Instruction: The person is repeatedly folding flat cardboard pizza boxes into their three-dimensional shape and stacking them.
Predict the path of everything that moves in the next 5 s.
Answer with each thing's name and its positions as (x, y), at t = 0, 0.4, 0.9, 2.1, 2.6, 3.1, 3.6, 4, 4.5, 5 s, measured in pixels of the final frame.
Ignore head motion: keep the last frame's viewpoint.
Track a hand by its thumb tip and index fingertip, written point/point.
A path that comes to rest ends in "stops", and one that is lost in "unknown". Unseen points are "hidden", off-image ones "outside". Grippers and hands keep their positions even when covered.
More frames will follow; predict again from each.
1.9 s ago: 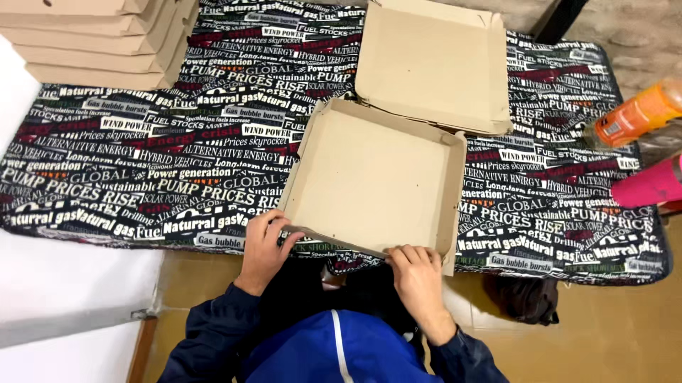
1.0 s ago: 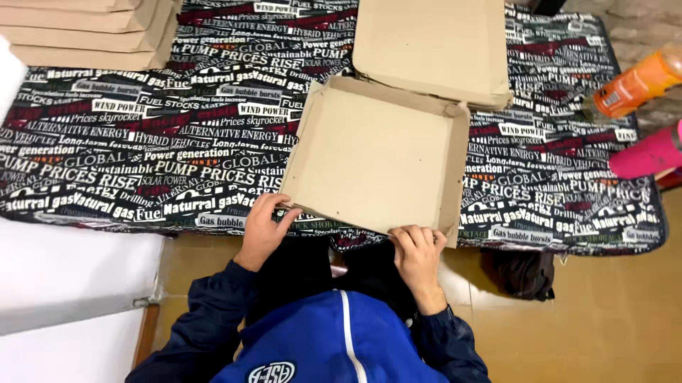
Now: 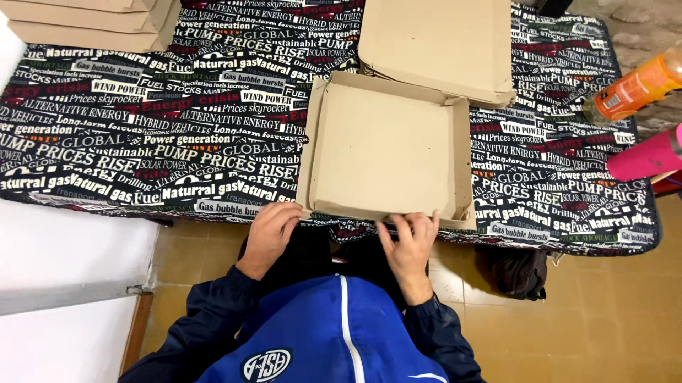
brown cardboard pizza box: (387, 147) (390, 149) (392, 148) (348, 166) (293, 153) (343, 132) (351, 142) stops
left hand: (301, 216)/(303, 214) (316, 212)/(318, 209) (312, 212)/(321, 210) (264, 186)/(272, 188) (251, 224)/(260, 222) (343, 210)/(348, 193) (279, 213)/(276, 203) (264, 201)/(264, 199) stops
right hand: (382, 221)/(394, 212) (367, 220)/(372, 216) (367, 216)/(373, 214) (339, 246)/(342, 247) (360, 204)/(363, 205) (375, 215)/(378, 208) (395, 219)/(398, 213) (377, 222)/(385, 212) (379, 220)/(381, 219) (379, 221)/(380, 221)

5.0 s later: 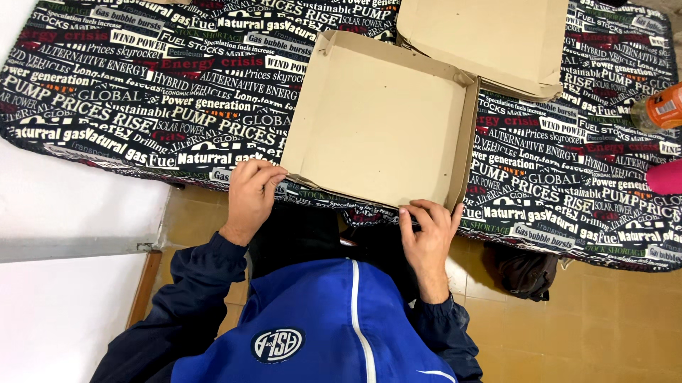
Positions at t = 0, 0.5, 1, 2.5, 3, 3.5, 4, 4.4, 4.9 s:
brown cardboard pizza box: (380, 122) (378, 121) (380, 125) (297, 140) (343, 108) stops
left hand: (282, 173)/(284, 174) (282, 178)/(285, 178) (279, 179)/(282, 178) (218, 176)/(228, 173) (326, 174)/(325, 168) (236, 160)/(243, 151) (244, 157)/(244, 155) (252, 159)/(256, 160) (228, 161)/(241, 151)
right hand: (401, 210)/(402, 211) (400, 203)/(403, 204) (339, 197)/(350, 183) (340, 221)/(332, 222) (360, 188)/(357, 182) (356, 185)/(357, 186) (356, 184)/(360, 185) (357, 183)/(361, 185) (354, 189)/(358, 182)

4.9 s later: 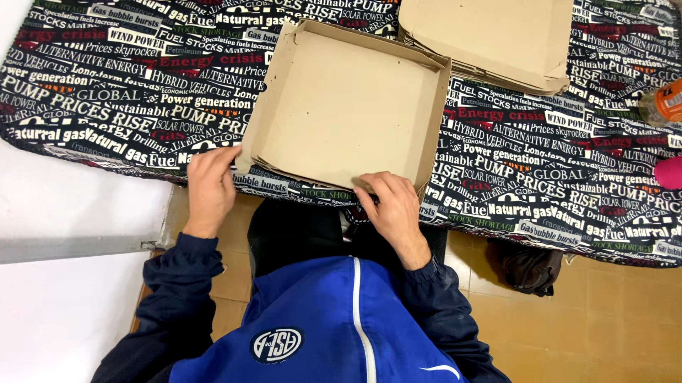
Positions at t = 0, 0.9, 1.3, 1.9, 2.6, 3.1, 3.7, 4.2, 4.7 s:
brown cardboard pizza box: (345, 109) (346, 107) (349, 108) (349, 106) (346, 108) (409, 88) (333, 137) (339, 117) (352, 109)
left hand: (229, 161)/(242, 150) (251, 158)/(247, 158) (260, 164)/(260, 163) (244, 153)/(242, 152) (260, 165)/(246, 142) (279, 167)/(274, 147) (238, 161)/(245, 144) (194, 119)/(236, 114) (254, 129)/(258, 109)
right hand: (357, 187)/(361, 180) (351, 198)/(351, 195) (352, 193)/(352, 192) (352, 192)/(351, 188) (343, 177)/(339, 174) (405, 180)/(415, 165) (396, 242)/(413, 217) (399, 214)/(417, 200) (399, 199)/(416, 190)

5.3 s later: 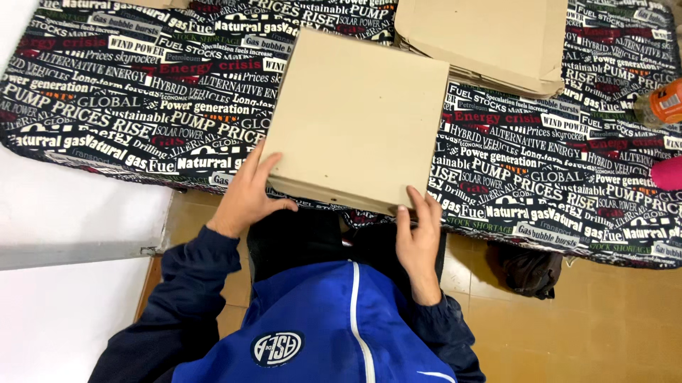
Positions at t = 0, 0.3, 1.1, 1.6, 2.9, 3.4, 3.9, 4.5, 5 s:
brown cardboard pizza box: (357, 119) (362, 134) outside outside outside outside outside hidden hidden
left hand: (298, 205)/(278, 152) (281, 194)/(272, 164) (155, 21)/outside outside outside outside outside (406, 50)/(411, 31) (404, 48)/(404, 43)
right hand: (403, 211)/(409, 190) (418, 220)/(423, 196) (413, 191)/(417, 182) (412, 191)/(415, 183) (414, 193)/(417, 189) unknown

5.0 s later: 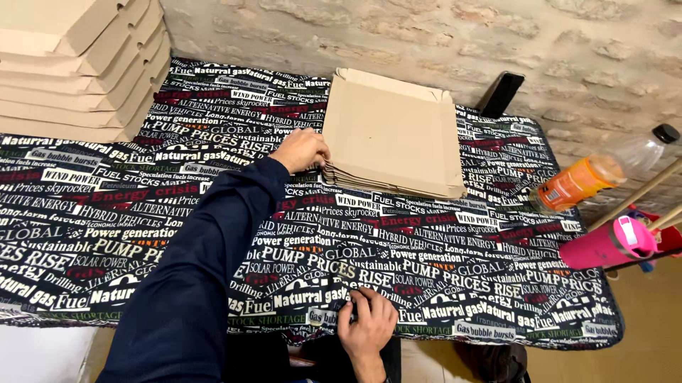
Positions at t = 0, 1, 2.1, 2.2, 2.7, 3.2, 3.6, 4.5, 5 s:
brown cardboard pizza box: (392, 131) (392, 129) (326, 197) (328, 201) (327, 206) (330, 207) (330, 207) (333, 201) (335, 199)
left hand: (327, 165)/(327, 161) (330, 159)/(330, 162) (232, 264)/(240, 262) (232, 268)/(240, 264) (230, 269)/(239, 264) (261, 267)/(262, 265) (224, 264)/(232, 255) (248, 269)/(250, 266) (231, 259)/(237, 252)
right hand: (349, 302)/(352, 292) (349, 301)/(351, 292) (332, 270)/(335, 268) (332, 277)/(336, 274) (333, 274)/(331, 272) (332, 277)/(330, 273) (326, 292)/(326, 289) (316, 273)/(325, 276) (310, 280)/(318, 273)

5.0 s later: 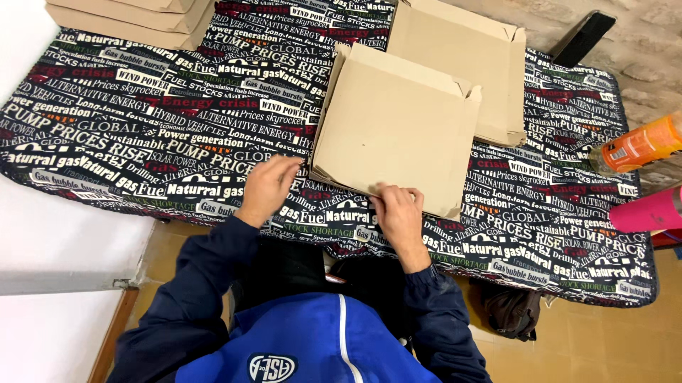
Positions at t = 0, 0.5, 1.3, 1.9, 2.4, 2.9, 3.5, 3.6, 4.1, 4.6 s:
brown cardboard pizza box: (396, 127) (325, 146) (370, 164) (372, 167) (373, 165) (376, 164) (379, 165) (381, 165) (380, 167) (265, 170)
left hand: (297, 168)/(303, 163) (243, 154)/(253, 150) (313, 229)/(320, 217) (278, 217)/(282, 213) (286, 215)/(287, 213) (295, 212)/(296, 210) (296, 216)/(300, 214) (297, 218)/(304, 215) (272, 204)/(276, 199) (196, 214)/(204, 208)
right hand: (368, 198)/(377, 192) (369, 208)/(360, 207) (379, 230)/(382, 225) (375, 238)/(378, 232) (356, 233)/(355, 226) (336, 225)/(343, 227) (315, 222)/(319, 223) (318, 226)/(322, 223) (324, 229)/(320, 219) (300, 269)/(279, 257)

